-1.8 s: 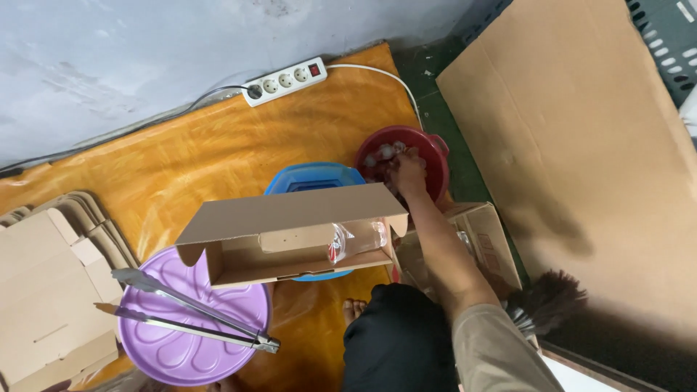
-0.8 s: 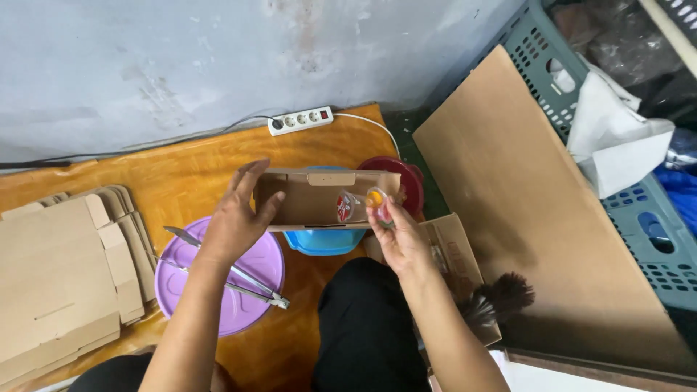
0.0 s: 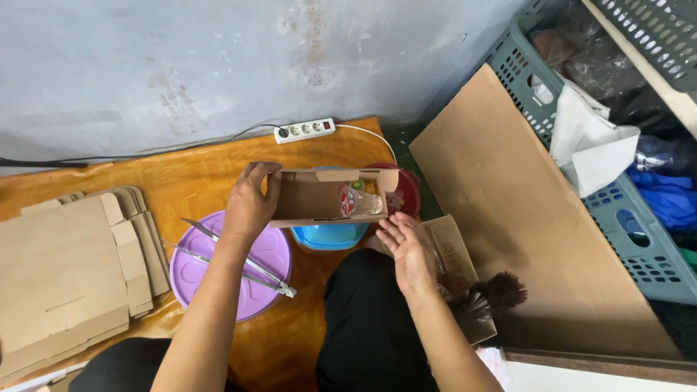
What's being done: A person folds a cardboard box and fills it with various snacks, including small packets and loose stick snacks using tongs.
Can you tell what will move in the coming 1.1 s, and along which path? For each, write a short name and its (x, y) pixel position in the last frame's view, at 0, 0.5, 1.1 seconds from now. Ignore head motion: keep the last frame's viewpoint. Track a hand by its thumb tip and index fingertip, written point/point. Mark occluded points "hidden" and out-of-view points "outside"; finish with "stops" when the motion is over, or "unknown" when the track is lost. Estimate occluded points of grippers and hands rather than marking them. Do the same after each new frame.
left hand: (278, 176)/(279, 169) (236, 266)/(227, 255) (189, 277)/(190, 291)
right hand: (400, 220)/(396, 214) (334, 273)/(327, 247) (362, 254)/(355, 242)

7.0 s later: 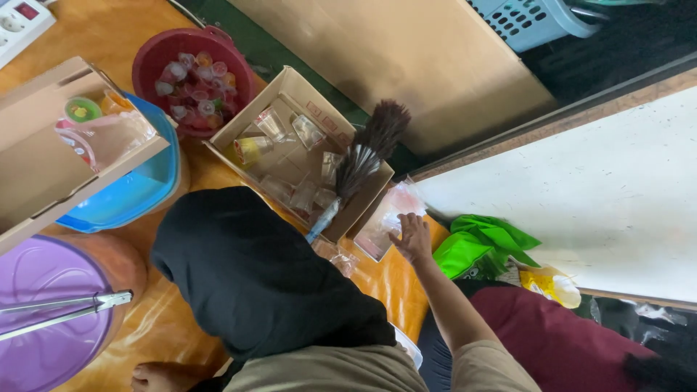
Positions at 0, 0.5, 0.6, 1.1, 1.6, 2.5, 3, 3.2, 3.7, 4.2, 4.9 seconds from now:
small clear zip bag: hidden (404, 199) (405, 198) (428, 176) outside outside outside outside outside outside outside
metal tongs: (44, 313) (44, 313) (44, 313) (44, 313) (44, 313) (45, 281) (39, 314) (55, 327) (59, 348) (22, 370) (64, 275)
round purple lid: (27, 318) (27, 318) (27, 318) (27, 318) (27, 318) (27, 318) (6, 325) (3, 324) outside outside (122, 317)
right hand: (388, 234)/(399, 218) (410, 210)/(407, 209) (411, 210)/(409, 207) (450, 183)/(444, 184) outside (62, 342)/(30, 306) (78, 371)/(64, 331) (89, 363)/(89, 340) (112, 347)/(78, 348) outside (107, 331)/(129, 312)

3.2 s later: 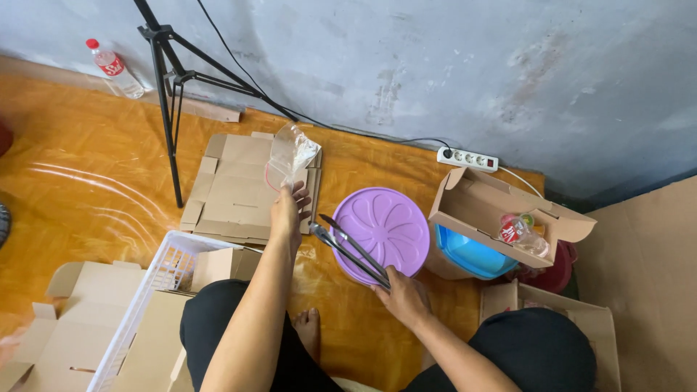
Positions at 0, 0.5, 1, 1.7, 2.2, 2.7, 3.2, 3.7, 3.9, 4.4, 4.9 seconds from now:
small clear zip bag: (291, 157) (280, 164) (270, 138) (298, 142) (331, 181) (344, 192) (352, 206) (363, 210) stops
metal tongs: (351, 252) (338, 259) (356, 254) (394, 245) (395, 250) (403, 247) (406, 244) (398, 244) (399, 243) (400, 244) (408, 248)
round purple lid: (380, 235) (379, 234) (400, 245) (421, 294) (409, 292) (400, 295) stops
left hand: (283, 185)/(304, 183) (279, 191)/(298, 189) (266, 169)/(284, 173) (282, 167)/(291, 184) (316, 193)/(314, 207) (330, 199)/(325, 211) (341, 201)/(334, 198) (351, 201)/(349, 196) (353, 200)/(351, 197) (350, 198)/(349, 198) (346, 199)/(346, 198)
right hand: (373, 286)/(388, 280) (383, 294)/(388, 278) (391, 299)/(405, 291) (414, 291)/(426, 296) (410, 288)/(423, 289) (416, 271)/(430, 271) (424, 252)/(421, 248) (411, 243)/(410, 241) (414, 244)/(413, 243) (417, 247)/(414, 249) (425, 260)/(425, 250)

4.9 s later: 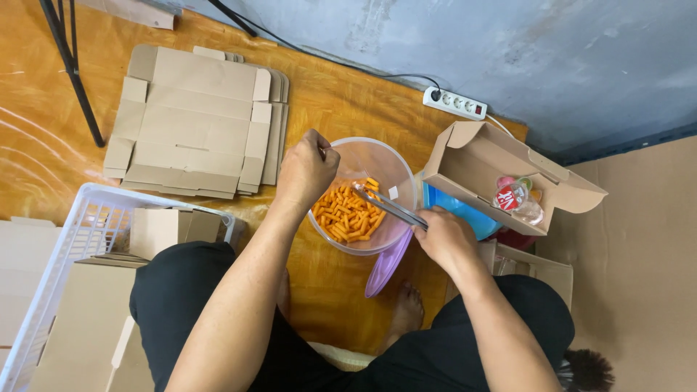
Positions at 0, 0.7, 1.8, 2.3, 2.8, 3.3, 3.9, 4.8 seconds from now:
small clear zip bag: (347, 174) (352, 184) (366, 188) (354, 172) (359, 175) (355, 166) (354, 167) (348, 166)
metal tongs: (390, 207) (439, 224) (397, 212) (408, 217) (376, 211) (371, 191) (367, 192) (390, 213)
left hand: (328, 155)/(327, 153) (334, 168)/(330, 167) (352, 184)/(358, 174) (335, 160)/(336, 158) (338, 162)/(340, 164) (337, 156)/(337, 160) (336, 157)/(336, 161) (331, 159)/(332, 159)
right hand: (415, 229)/(414, 216) (473, 269)/(473, 244) (423, 253)/(428, 225) (439, 252)/(442, 227) (399, 226)/(398, 221) (387, 211)/(392, 199) (386, 206)/(385, 197) (425, 232)/(420, 219)

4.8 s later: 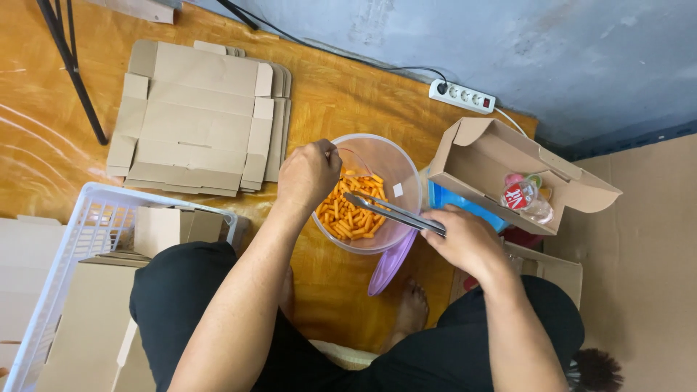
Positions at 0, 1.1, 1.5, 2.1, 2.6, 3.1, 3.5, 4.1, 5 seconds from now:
metal tongs: (394, 212) (457, 208) (387, 212) (372, 194) (385, 202) (443, 218) (427, 205) (429, 208) (369, 197)
left hand: (333, 157)/(335, 157) (330, 164)/(330, 180) (338, 156)/(336, 157) (339, 159)/(339, 159) (335, 157)/(335, 156) (330, 162)/(331, 173) (340, 167)/(345, 175) (337, 166)/(340, 166) (337, 157)/(338, 157)
right hand: (430, 232)/(425, 218) (490, 247)/(495, 217) (408, 235)/(414, 219) (395, 212)/(397, 205) (412, 221)/(413, 208) (488, 253)/(479, 230) (465, 241)/(458, 215) (469, 246)/(465, 216) (393, 209)/(390, 206)

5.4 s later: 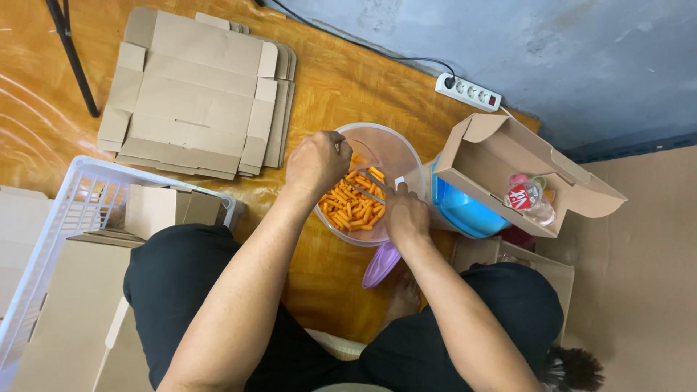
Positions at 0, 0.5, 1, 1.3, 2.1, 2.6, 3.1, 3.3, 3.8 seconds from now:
metal tongs: (374, 187) (372, 188) (377, 194) (391, 201) (431, 214) (413, 205) (376, 189) (375, 189) (387, 195)
right hand: (395, 205)/(392, 199) (393, 209)/(392, 201) (402, 209)/(398, 203) (420, 218)/(418, 206) (473, 249)/(464, 223) (440, 237)/(442, 215) (399, 201)/(400, 199) (399, 200)/(398, 203) (412, 216)/(415, 205)

